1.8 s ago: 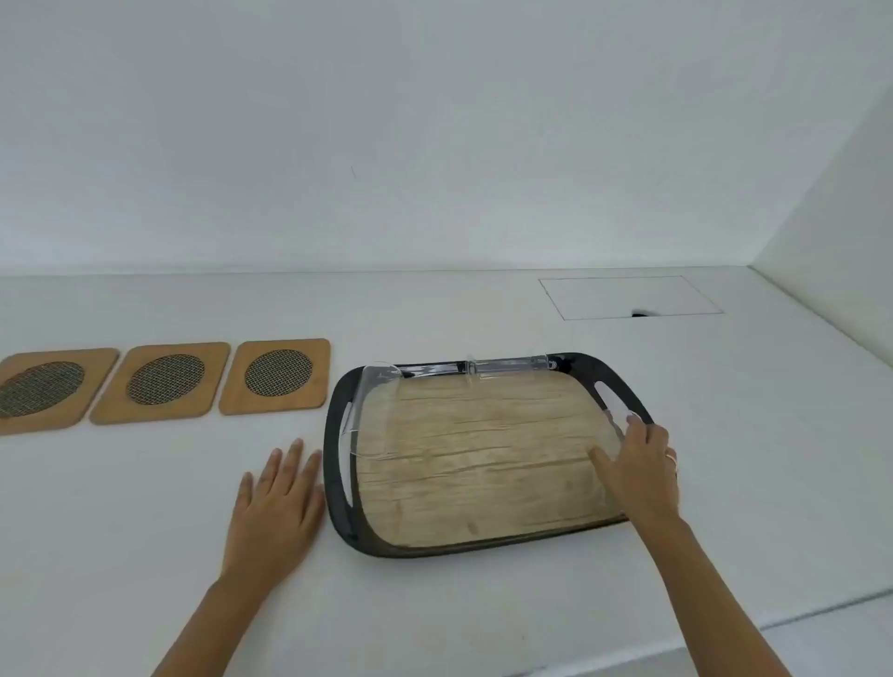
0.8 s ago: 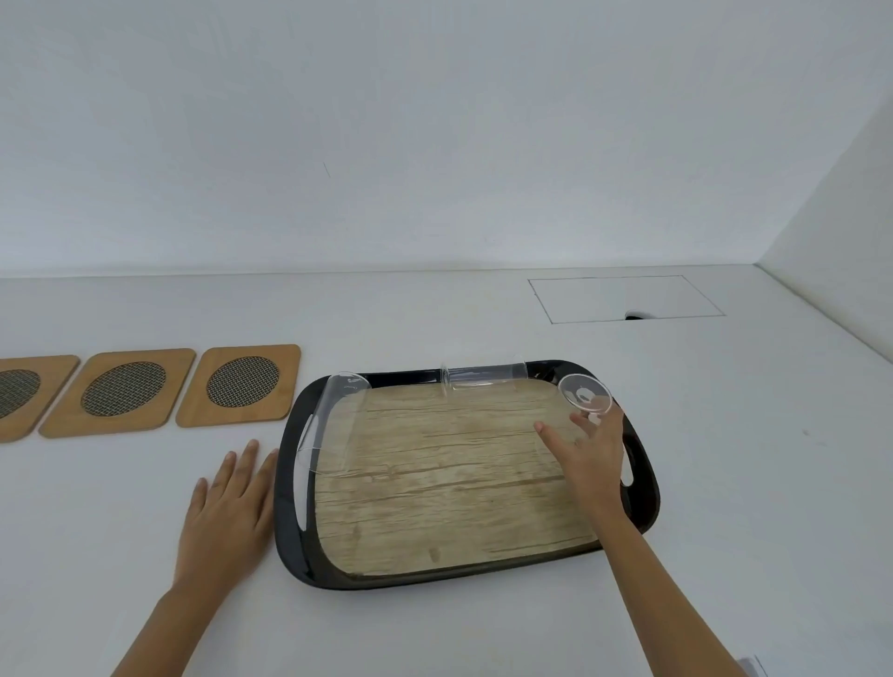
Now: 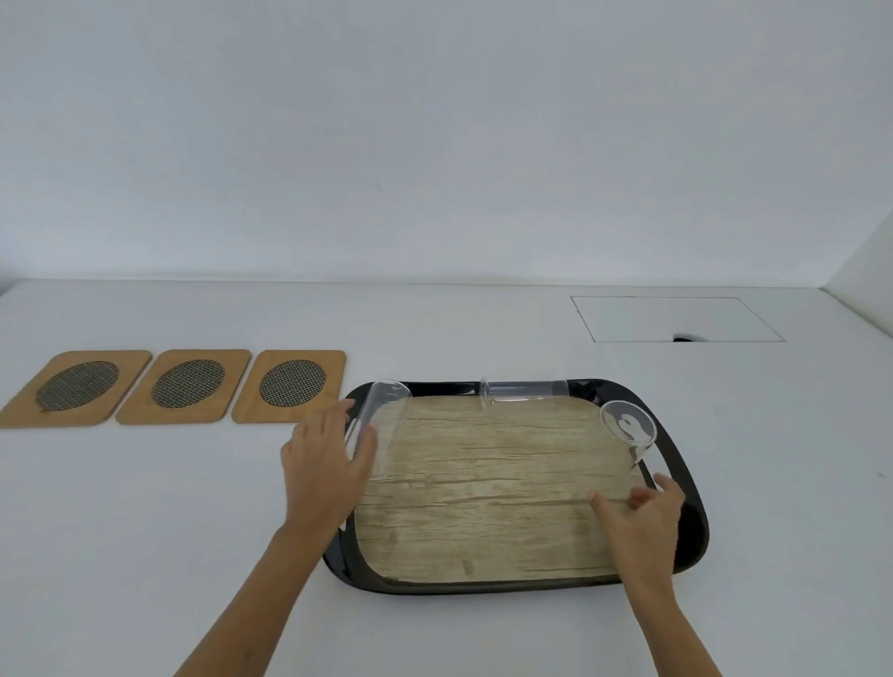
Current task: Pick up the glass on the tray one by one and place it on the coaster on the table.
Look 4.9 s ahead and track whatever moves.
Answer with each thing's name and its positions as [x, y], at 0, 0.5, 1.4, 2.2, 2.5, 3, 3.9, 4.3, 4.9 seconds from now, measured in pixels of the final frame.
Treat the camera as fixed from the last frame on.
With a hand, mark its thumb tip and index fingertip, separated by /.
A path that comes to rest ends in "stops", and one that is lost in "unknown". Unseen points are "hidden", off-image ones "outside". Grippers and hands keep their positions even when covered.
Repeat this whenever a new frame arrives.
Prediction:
clear drinking glass: [525, 392] [525, 392] [525, 392] [525, 392] [525, 392] [519, 394] [514, 425] stops
left hand: [369, 424]/[354, 407] [415, 421]/[362, 379] [425, 455]/[380, 411] [308, 474]/[311, 451] [312, 480]/[309, 445] stops
right hand: [589, 493]/[646, 470] [584, 519]/[585, 521] [582, 520]/[584, 525] [540, 518]/[540, 517] [502, 425]/[499, 393] [530, 406]/[514, 368] [476, 445]/[519, 412] [475, 452]/[527, 414] [590, 423]/[659, 398]

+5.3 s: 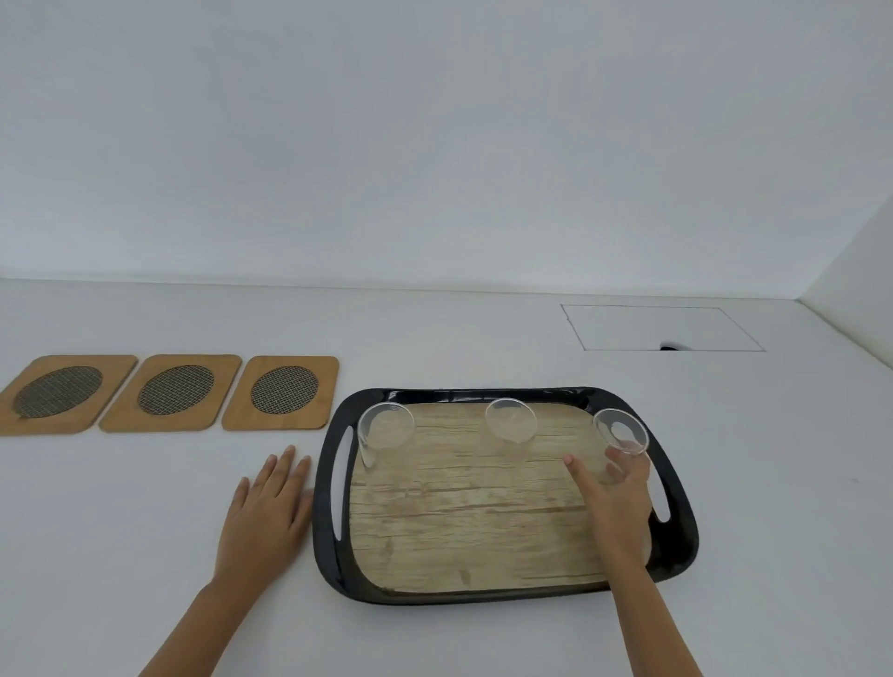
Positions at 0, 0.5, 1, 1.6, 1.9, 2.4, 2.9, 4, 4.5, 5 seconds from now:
clear drinking glass: [613, 447] [567, 328] [313, 289] [264, 355] [267, 357] stops
clear drinking glass: [388, 441] [388, 441] [388, 441] [388, 441] [388, 441] [388, 441] [385, 447] [121, 428] [133, 355] [155, 354]
left hand: [307, 488]/[302, 452] [239, 489]/[250, 449] [97, 501]/[125, 458] [89, 518]/[114, 485] [91, 522]/[113, 491] [87, 516]/[115, 477] [88, 519]/[116, 478] [129, 469]/[125, 412] [153, 382]/[130, 355] [171, 377]/[148, 351]
right hand: [564, 453]/[614, 440] [522, 335]/[572, 316] [263, 302]/[320, 284] [221, 366]/[273, 346] [223, 367]/[275, 349] [251, 377]/[293, 350] [339, 440]/[424, 422] [51, 451]/[112, 392] [196, 493]/[234, 449] [212, 513]/[241, 472]

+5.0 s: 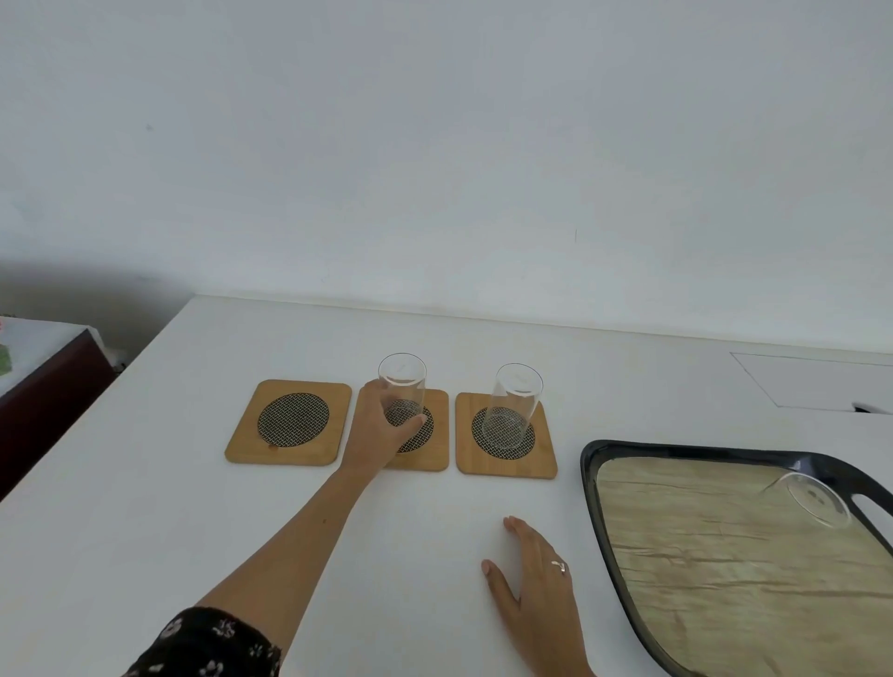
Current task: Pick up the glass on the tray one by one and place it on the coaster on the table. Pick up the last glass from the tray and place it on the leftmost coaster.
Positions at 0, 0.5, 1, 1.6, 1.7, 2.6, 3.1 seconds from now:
clear drinking glass: [800, 504] [800, 504] [800, 504] [793, 507] [793, 505] [436, 502] [319, 436]
left hand: [426, 419]/[399, 390] [396, 450]/[364, 407] [409, 531]/[396, 500] [416, 539]/[399, 511] [415, 538]/[398, 510] [466, 545]/[435, 462] [352, 467]/[320, 418]
right hand: [488, 568]/[506, 525] [491, 565]/[509, 522] [521, 536]/[533, 501] [759, 501]/[784, 466] [758, 501]/[784, 468] [412, 511]/[402, 444] [388, 512]/[403, 464]

